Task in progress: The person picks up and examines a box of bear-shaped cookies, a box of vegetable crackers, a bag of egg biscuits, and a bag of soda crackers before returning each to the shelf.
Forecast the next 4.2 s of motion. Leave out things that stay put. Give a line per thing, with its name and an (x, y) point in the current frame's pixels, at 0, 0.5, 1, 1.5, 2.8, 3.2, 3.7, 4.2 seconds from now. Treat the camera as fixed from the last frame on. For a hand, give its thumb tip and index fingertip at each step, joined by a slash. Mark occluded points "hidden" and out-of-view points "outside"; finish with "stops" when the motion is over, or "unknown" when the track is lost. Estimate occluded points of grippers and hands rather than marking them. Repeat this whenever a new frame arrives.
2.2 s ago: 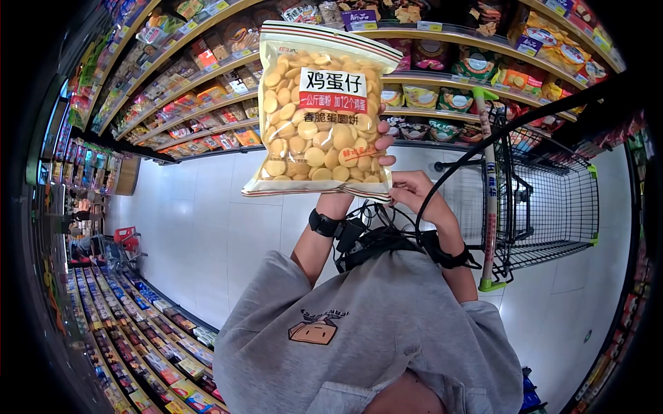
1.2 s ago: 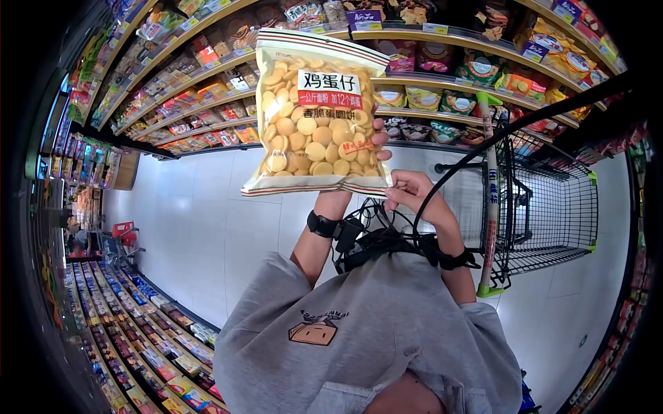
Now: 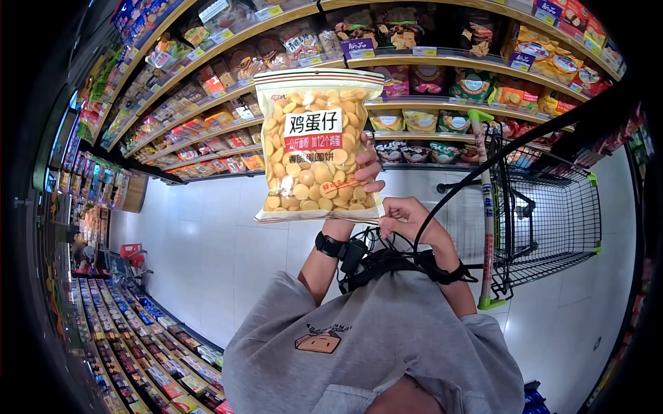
clear and cream bag of egg biscuits: (317, 146) (316, 149) (315, 150) (321, 147) (361, 130) (374, 132) (410, 161) (383, 152)
left hand: (334, 145)/(363, 132) (333, 148)/(362, 135) (332, 148)/(361, 135) (336, 146)/(366, 134) (347, 146)/(341, 137) (326, 145)/(338, 141) (371, 166)/(366, 153) (392, 191)/(361, 139)
right hand: (379, 218)/(389, 222) (378, 221)/(388, 224) (379, 220)/(385, 223) (382, 219)/(390, 222) (427, 185)/(413, 149) (417, 181)/(418, 156) (414, 194)/(417, 174) (402, 183)/(403, 154)

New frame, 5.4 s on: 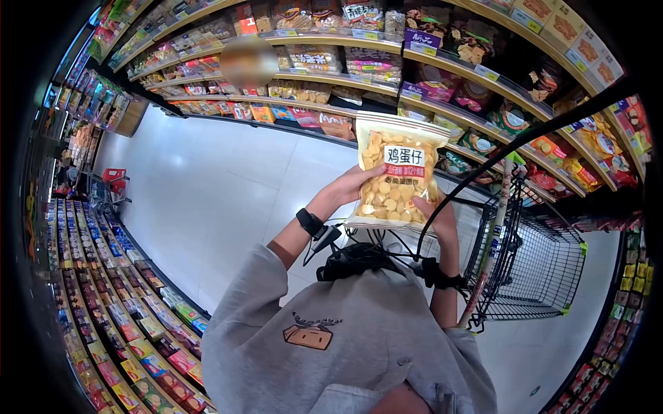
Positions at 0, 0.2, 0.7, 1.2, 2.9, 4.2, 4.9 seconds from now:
clear and cream bag of egg biscuits: (398, 173) (388, 166) (360, 115) (368, 111) (390, 113) (417, 111) hidden
yellow GUGU soda cracker bag: (414, 112) (414, 112) (414, 112) (414, 112) (414, 112) (409, 171) (453, 97)
left hand: (385, 165)/(391, 158) (376, 160)/(384, 165) (356, 114)/(361, 119) (356, 100)/(358, 98) (406, 104)/(405, 101) (410, 157)/(407, 160) (396, 65)/(384, 28)
right hand: (413, 198)/(417, 189) (410, 187)/(414, 179) (444, 171)/(444, 169) (424, 182)/(420, 181) (418, 198)/(412, 198) (402, 196)/(432, 181) (487, 113)/(475, 103)

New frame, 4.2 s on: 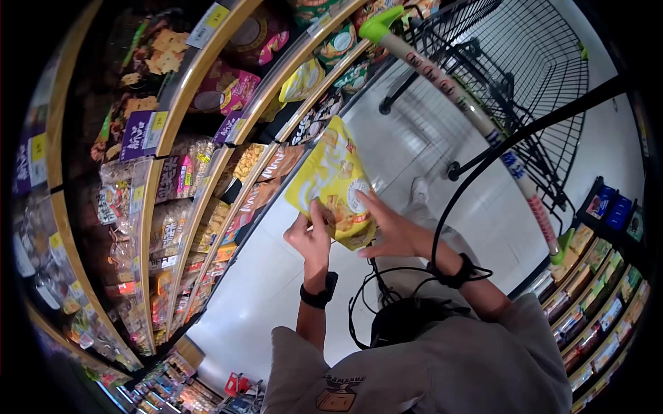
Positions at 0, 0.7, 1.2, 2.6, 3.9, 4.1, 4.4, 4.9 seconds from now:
yellow GUGU soda cracker bag: (334, 186) (223, 137) (178, 202) (156, 192) (171, 192) (171, 198) (174, 239) (188, 244)
left hand: (312, 202)/(315, 205) (147, 355)/(102, 336) (158, 351)/(153, 318) (134, 327)/(140, 297) (142, 309)/(154, 285) (138, 317)/(141, 292) (154, 334)/(147, 290) (198, 314)/(188, 303)
right hand: (361, 253)/(360, 187) (182, 302)/(173, 245) (122, 335)/(124, 304) (142, 295)/(165, 283) (160, 283)/(190, 279) (161, 277)/(181, 270) (166, 338)/(150, 313) (157, 330)/(155, 311)

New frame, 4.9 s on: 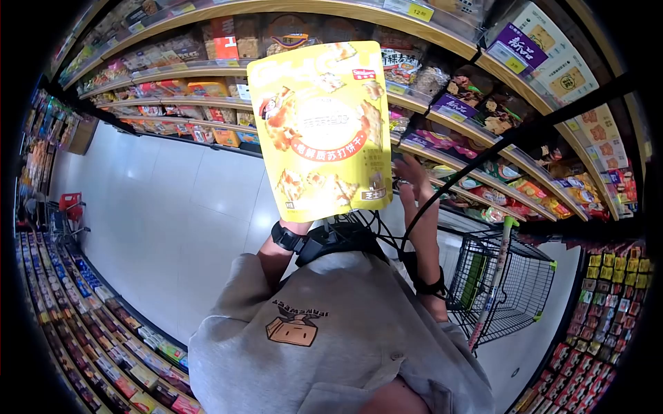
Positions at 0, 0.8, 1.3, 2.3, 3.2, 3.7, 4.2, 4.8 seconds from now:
yellow GUGU soda cracker bag: (323, 129) (352, 137) (354, 141) (282, 168) (324, 156) (346, 192) (374, 188) (380, 186)
left hand: (321, 180)/(317, 161) (264, 121)/(319, 108) (307, 121)/(315, 117) (293, 122)/(318, 113) (308, 162)/(312, 145) (309, 168)/(311, 156) (323, 165)/(339, 153) (320, 154)/(345, 146)
right hand: (403, 178)/(397, 164) (401, 187)/(396, 204) (384, 208)/(385, 196) (396, 216)/(364, 199) (361, 237)/(386, 148) (391, 186)/(396, 161) (427, 182)/(427, 174) (433, 186)/(435, 177)

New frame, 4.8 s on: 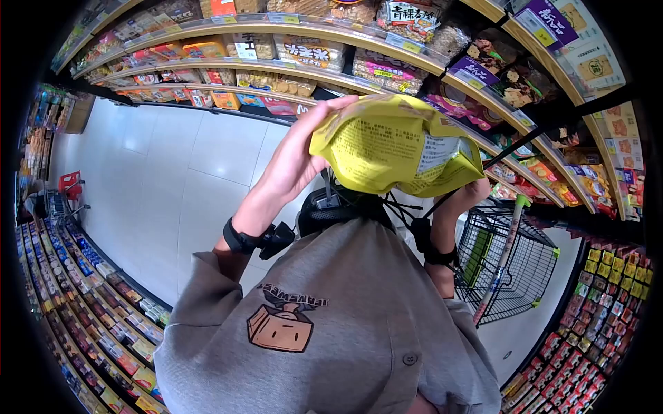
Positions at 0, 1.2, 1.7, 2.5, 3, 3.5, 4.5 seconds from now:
yellow GUGU soda cracker bag: (394, 147) (399, 165) (400, 159) (388, 147) (384, 148) (381, 156) (414, 172)
left hand: (324, 104)/(354, 98) (348, 210)/(361, 124) (344, 194)/(355, 126) (339, 181)/(344, 112) (340, 166)/(343, 120) (327, 168)/(318, 116) (355, 174)/(338, 133)
right hand: (454, 152)/(456, 143) (454, 168)/(459, 153) (463, 181)/(462, 150) (443, 162)/(446, 124) (441, 146)/(439, 139) (440, 159)/(436, 149) (461, 201)/(460, 177)

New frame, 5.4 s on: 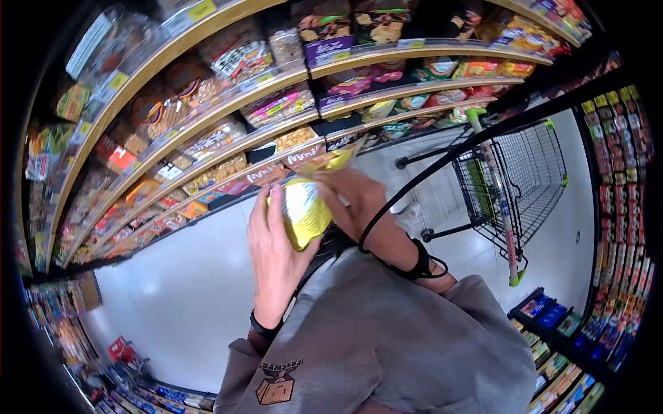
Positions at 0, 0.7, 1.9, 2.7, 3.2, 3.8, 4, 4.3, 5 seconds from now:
yellow GUGU soda cracker bag: (309, 202) (334, 176) (351, 159) (380, 148) (384, 135) (384, 136) (382, 131) (372, 135) (334, 127)
left hand: (312, 233)/(275, 183) (314, 203)/(308, 184) (318, 176)/(308, 142) (369, 143)/(363, 142) (374, 136)/(367, 136) (369, 147)/(362, 138) (353, 136)/(349, 144) (350, 132)/(358, 140) (338, 138)/(336, 138)
right hand: (326, 188)/(322, 173) (319, 205)/(314, 188) (380, 164)/(374, 159) (481, 165)/(478, 164) (447, 134)/(432, 146) (398, 130)/(389, 130) (394, 129)/(386, 125) (383, 132)/(377, 133) (431, 141)/(409, 151)

